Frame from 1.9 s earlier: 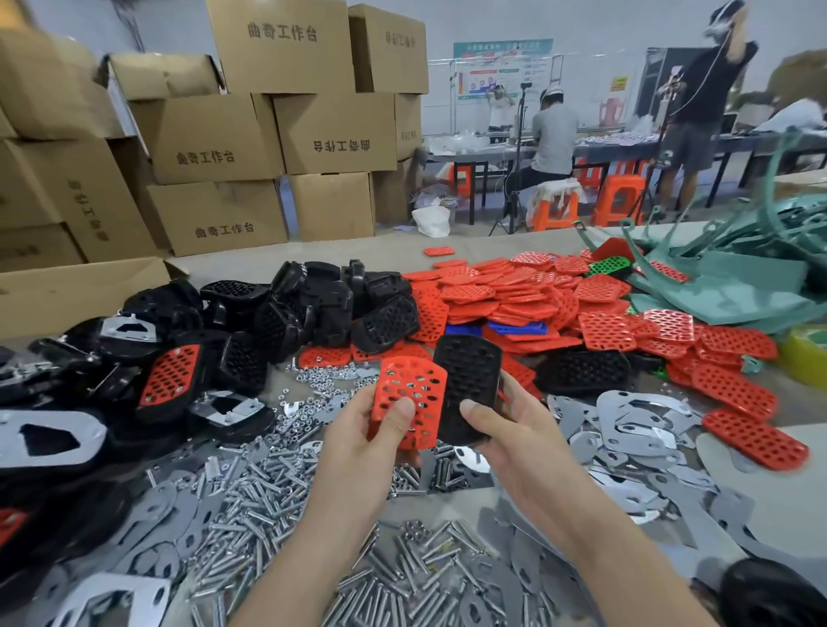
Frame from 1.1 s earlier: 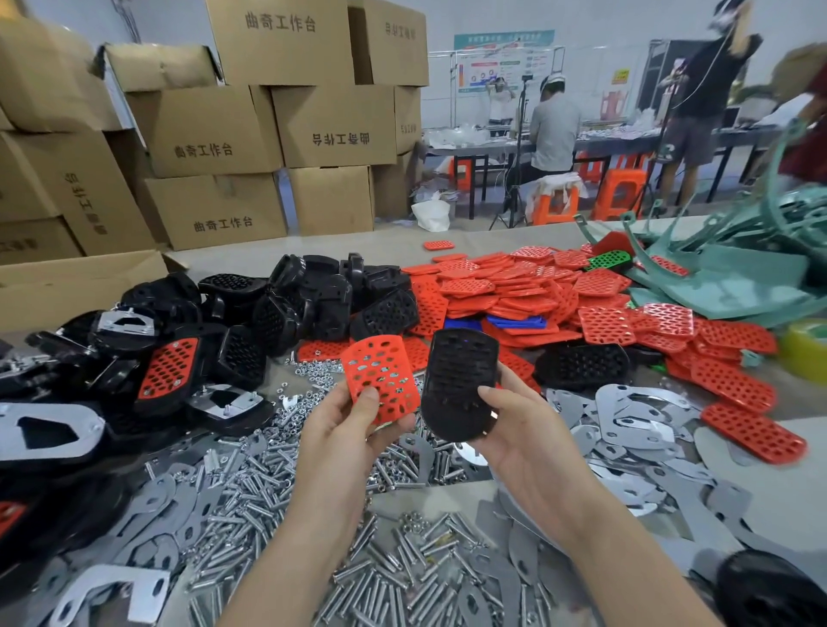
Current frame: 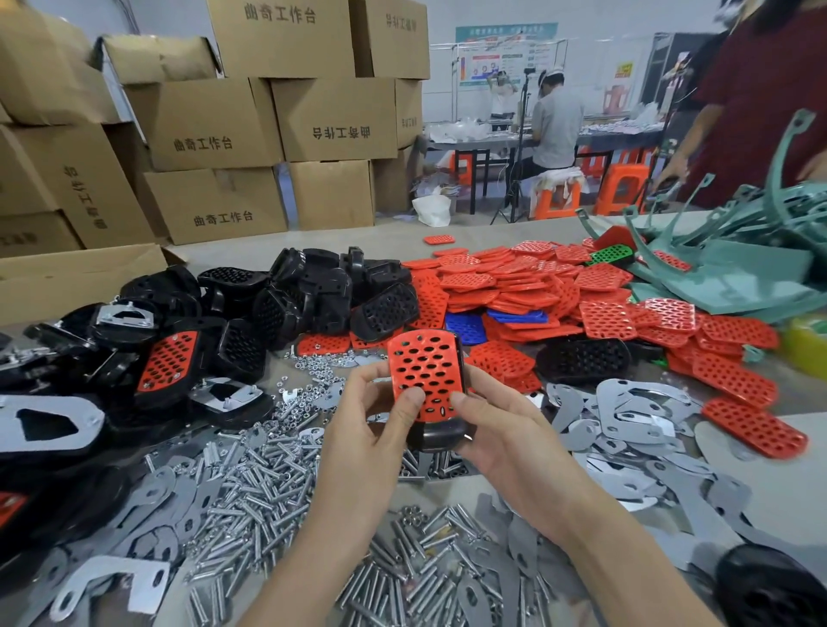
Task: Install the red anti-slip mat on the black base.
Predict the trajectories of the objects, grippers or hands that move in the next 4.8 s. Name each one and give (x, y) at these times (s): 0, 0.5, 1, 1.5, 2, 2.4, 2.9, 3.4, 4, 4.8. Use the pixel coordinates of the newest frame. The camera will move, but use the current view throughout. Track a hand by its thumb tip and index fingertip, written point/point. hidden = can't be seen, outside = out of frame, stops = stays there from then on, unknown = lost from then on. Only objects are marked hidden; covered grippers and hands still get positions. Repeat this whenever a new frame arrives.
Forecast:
red perforated anti-slip mat: (425, 375) (427, 376) (420, 392) (422, 397) (428, 403) (429, 406) (424, 422) (430, 433) (425, 438) (432, 428)
black plastic base: (433, 393) (431, 394) (424, 403) (426, 410) (429, 416) (432, 419) (427, 431) (433, 445) (428, 450) (431, 436)
left hand: (419, 388)/(409, 366) (421, 392)/(422, 382) (407, 401)/(423, 398) (417, 393)/(430, 397) (418, 388)/(431, 389) (419, 386)/(435, 395) (412, 394)/(423, 388) (409, 388)/(429, 392) (411, 384)/(430, 397) (416, 399)/(438, 406)
right hand: (451, 394)/(423, 365) (448, 391)/(428, 370) (440, 407)/(420, 389) (434, 384)/(416, 389) (440, 380)/(419, 384) (437, 379)/(418, 385) (428, 382)/(416, 385) (432, 386)/(416, 395) (430, 385)/(410, 391) (447, 379)/(416, 393)

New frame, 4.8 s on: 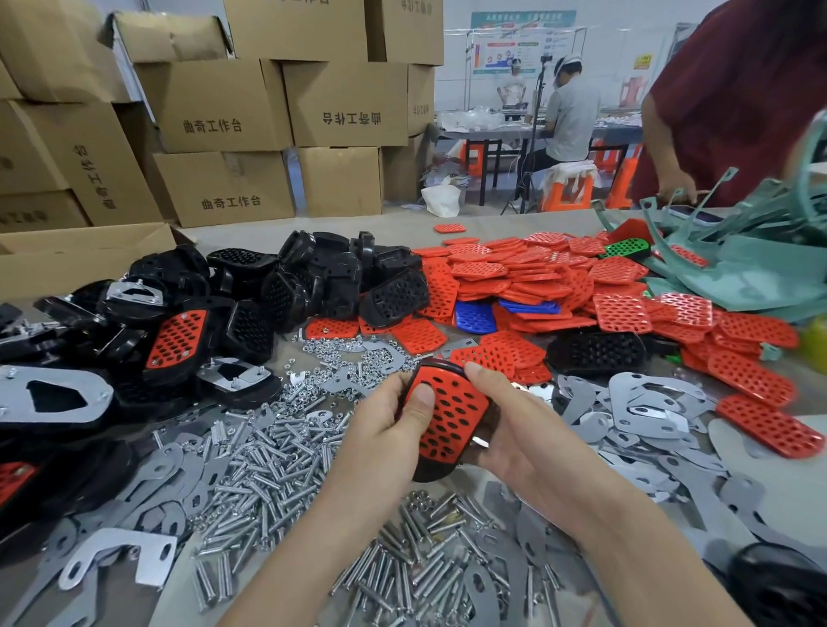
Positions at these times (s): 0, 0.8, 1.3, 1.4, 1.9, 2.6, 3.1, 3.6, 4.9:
red perforated anti-slip mat: (443, 414) (436, 407) (438, 418) (438, 419) (446, 424) (441, 427) (451, 412) (449, 416) (452, 431)
black plastic base: (442, 421) (435, 416) (436, 430) (436, 430) (443, 430) (439, 431) (450, 427) (448, 430) (452, 442)
left hand: (428, 384)/(450, 392) (431, 368)/(439, 367) (433, 367)/(441, 374) (434, 368)/(442, 374) (449, 387)/(450, 349) (435, 398)/(453, 377) (423, 368)/(440, 353) (429, 374)/(448, 364) (442, 381)/(455, 382)
right hand: (461, 364)/(428, 378) (451, 365)/(428, 373) (446, 379)/(427, 374) (448, 381)/(428, 375) (463, 367)/(428, 385) (458, 363)/(431, 395) (465, 367)/(443, 356) (454, 371)/(439, 363) (453, 387)/(443, 374)

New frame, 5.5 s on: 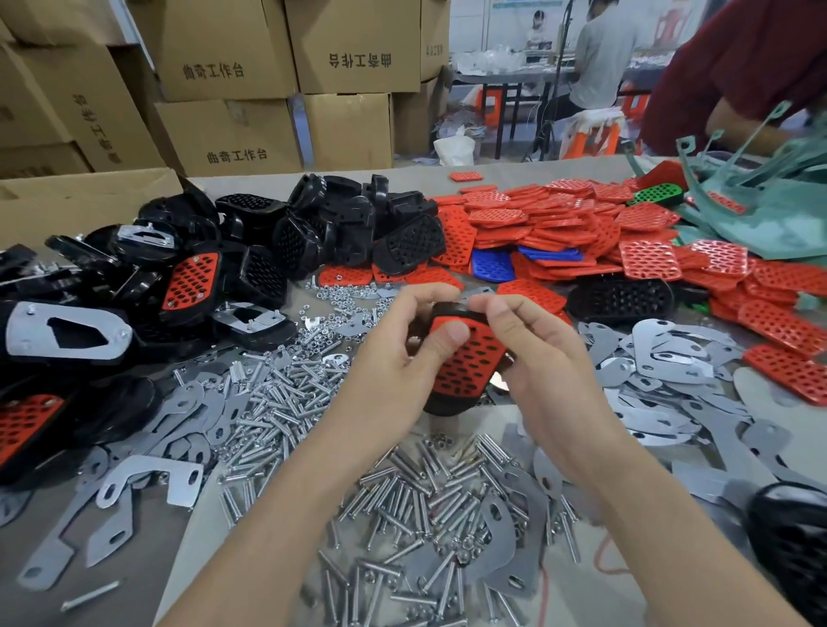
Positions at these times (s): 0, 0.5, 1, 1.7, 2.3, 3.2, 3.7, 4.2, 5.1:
red perforated anti-slip mat: (464, 358) (465, 369) (437, 397) (430, 395) (421, 360) (431, 350) (426, 354) (427, 358) (452, 393)
black plastic base: (460, 361) (460, 362) (441, 380) (430, 381) (422, 359) (433, 352) (424, 365) (424, 368) (457, 380)
left hand: (468, 322)/(465, 299) (460, 360)/(456, 336) (404, 392)/(421, 374) (438, 390)/(438, 345) (435, 331)/(420, 311) (440, 347)/(422, 295) (421, 340)/(419, 319) (424, 343)/(419, 325) (456, 377)/(454, 325)
right hand: (485, 309)/(460, 312) (479, 321)/(453, 316) (445, 350)/(443, 368) (435, 346)/(440, 371) (419, 332)/(410, 306) (446, 312)/(432, 302) (431, 332)/(411, 299) (432, 338)/(414, 310) (460, 368)/(458, 365)

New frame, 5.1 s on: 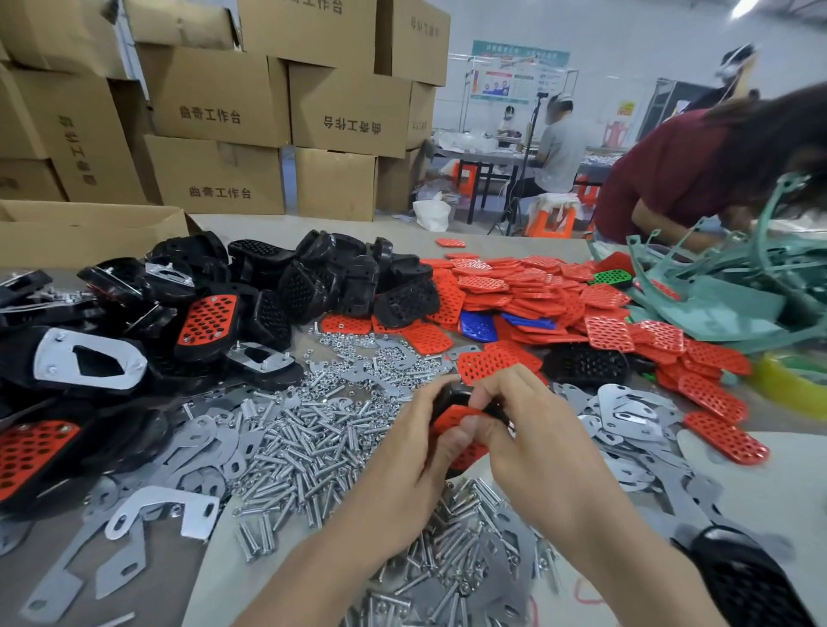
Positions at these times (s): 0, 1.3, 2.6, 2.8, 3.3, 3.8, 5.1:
red perforated anti-slip mat: (463, 437) (426, 416) (411, 413) (416, 416) (430, 418) stops
black plastic base: (467, 427) (426, 425) (413, 425) (418, 429) (430, 432) (429, 429) (437, 425)
left hand: (468, 423)/(463, 379) (425, 387)/(424, 381) (408, 381)/(418, 380) (411, 384)/(421, 384) (406, 370)/(432, 387) (408, 368)/(428, 381) (434, 417)/(429, 397)
right hand: (468, 416)/(470, 413) (449, 400)/(436, 387) (445, 376)/(420, 404) (441, 384)/(419, 400) (456, 379)/(427, 397) (456, 385)/(431, 397) (465, 383)/(430, 391)

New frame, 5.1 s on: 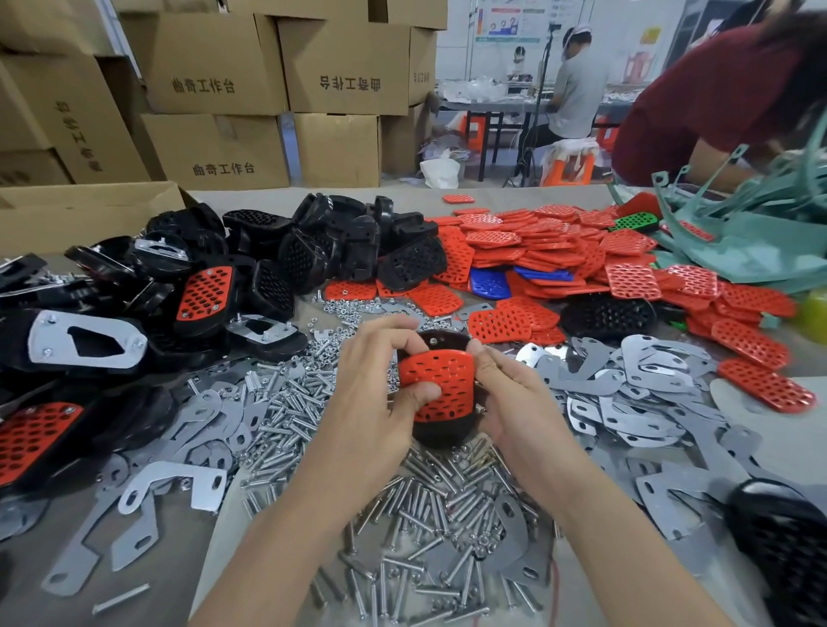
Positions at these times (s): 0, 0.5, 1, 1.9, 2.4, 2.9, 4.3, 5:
red perforated anti-slip mat: (437, 385) (454, 398) (455, 395) (463, 402) (462, 390) (449, 383) stops
black plastic base: (443, 388) (458, 381) (459, 383) (469, 394) (460, 396) (454, 392) stops
left hand: (439, 379)/(430, 358) (456, 405)/(442, 387) (453, 397)/(440, 379) (468, 397)/(446, 351) (451, 362)/(442, 329) (435, 356)/(444, 332) (441, 356)/(451, 335) (436, 353)/(441, 336)
right hand: (471, 342)/(435, 353) (490, 338)/(458, 358) (482, 336)/(457, 351) (457, 359)/(458, 349) (485, 336)/(451, 335) (468, 350)/(451, 336) (484, 337)/(450, 333) (473, 343)/(450, 332)

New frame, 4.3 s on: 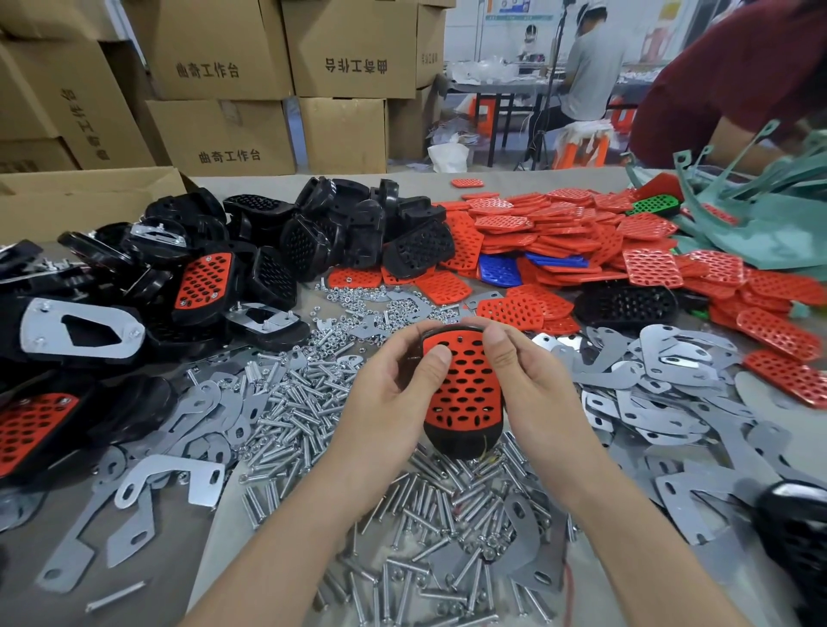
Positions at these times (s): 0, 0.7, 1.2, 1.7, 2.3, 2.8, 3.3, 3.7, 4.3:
red perforated anti-slip mat: (461, 380) (457, 375) (452, 375) (448, 378) (450, 377) (452, 383) (448, 383) (481, 346) (449, 345)
black plastic base: (463, 392) (459, 388) (452, 387) (449, 389) (451, 387) (452, 391) (446, 389) (477, 354) (437, 348)
left hand: (448, 347)/(459, 324) (443, 344)/(448, 326) (433, 342)/(442, 329) (420, 328)/(441, 346) (427, 331)/(449, 335) (434, 330)/(457, 325) (432, 335)/(451, 327) (451, 346)/(444, 336) (432, 345)/(413, 322)
right hand: (494, 327)/(457, 323) (483, 333)/(457, 322) (460, 345)/(449, 328) (455, 351)/(441, 332) (458, 342)/(442, 327) (454, 337)/(440, 329) (453, 347)/(439, 333) (511, 317)/(497, 307) (493, 312)/(453, 332)

